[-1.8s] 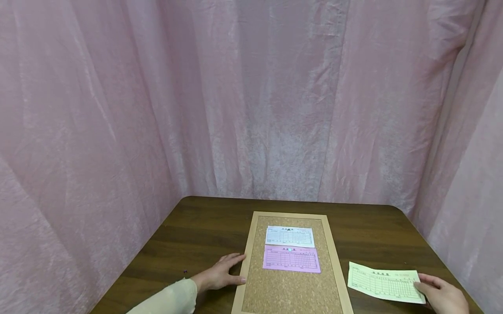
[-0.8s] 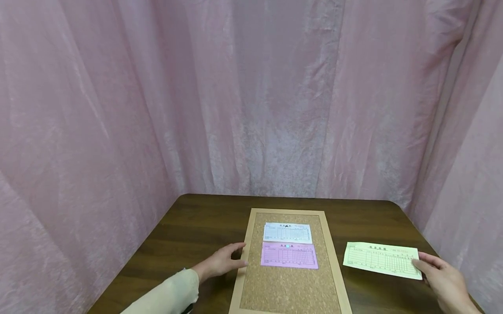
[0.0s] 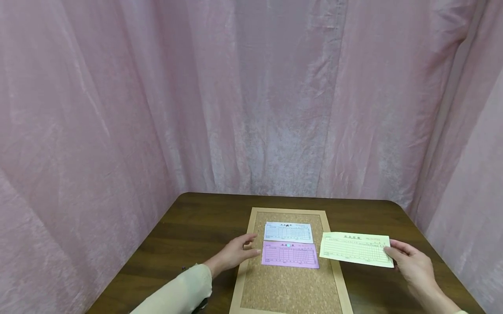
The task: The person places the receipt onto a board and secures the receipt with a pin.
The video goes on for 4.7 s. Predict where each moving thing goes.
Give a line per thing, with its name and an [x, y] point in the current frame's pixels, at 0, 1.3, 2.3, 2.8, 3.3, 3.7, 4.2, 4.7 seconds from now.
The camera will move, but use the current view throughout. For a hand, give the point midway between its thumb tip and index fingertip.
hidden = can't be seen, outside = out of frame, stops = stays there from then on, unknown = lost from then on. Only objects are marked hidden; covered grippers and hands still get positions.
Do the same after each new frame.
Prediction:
light green paper receipt: [356, 249] [312, 245] [296, 254] [293, 261] [290, 277] [289, 280] [289, 284] [290, 285]
left hand: [257, 241] [273, 240] [265, 242] [262, 246] [258, 256] [258, 258] [259, 262] [261, 274]
right hand: [382, 244] [336, 236] [321, 243] [317, 254] [314, 267] [313, 271] [313, 273] [316, 270]

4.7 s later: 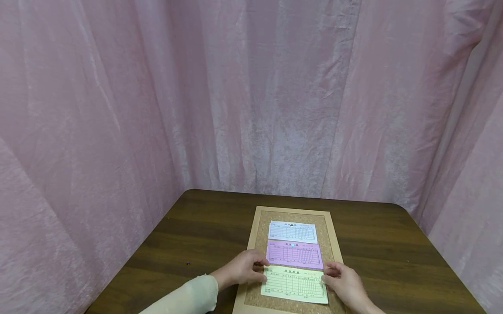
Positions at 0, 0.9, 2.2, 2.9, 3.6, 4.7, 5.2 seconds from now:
left hand: [266, 272] [267, 278] [245, 251] [223, 239] [194, 241] [186, 256] [185, 259]
right hand: [320, 271] [315, 283] stops

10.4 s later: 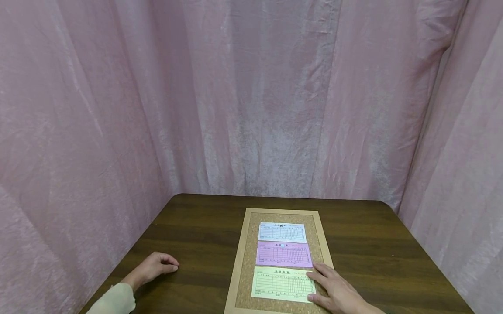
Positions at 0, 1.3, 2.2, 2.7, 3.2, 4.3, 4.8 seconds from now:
purple push pin: [177, 267] [189, 250] [193, 248] [192, 247] [193, 246] [197, 243] [200, 245]
left hand: [176, 267] [191, 248] [194, 245] [193, 244] [193, 245] [198, 241] [201, 243]

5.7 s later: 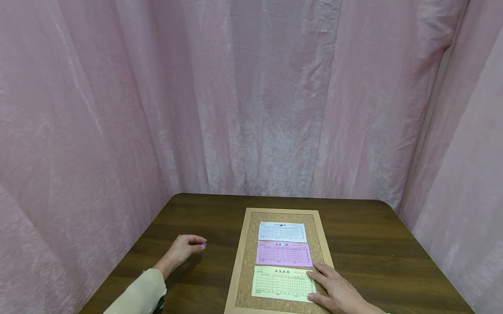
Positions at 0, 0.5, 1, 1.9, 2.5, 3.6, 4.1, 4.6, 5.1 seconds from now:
purple push pin: [204, 244] [210, 243] [225, 240] [248, 242] [259, 246] [276, 258] [281, 263] [284, 266] [283, 269]
left hand: [204, 243] [210, 241] [224, 241] [247, 244] [260, 249] [276, 259] [281, 263] [282, 267] [282, 269]

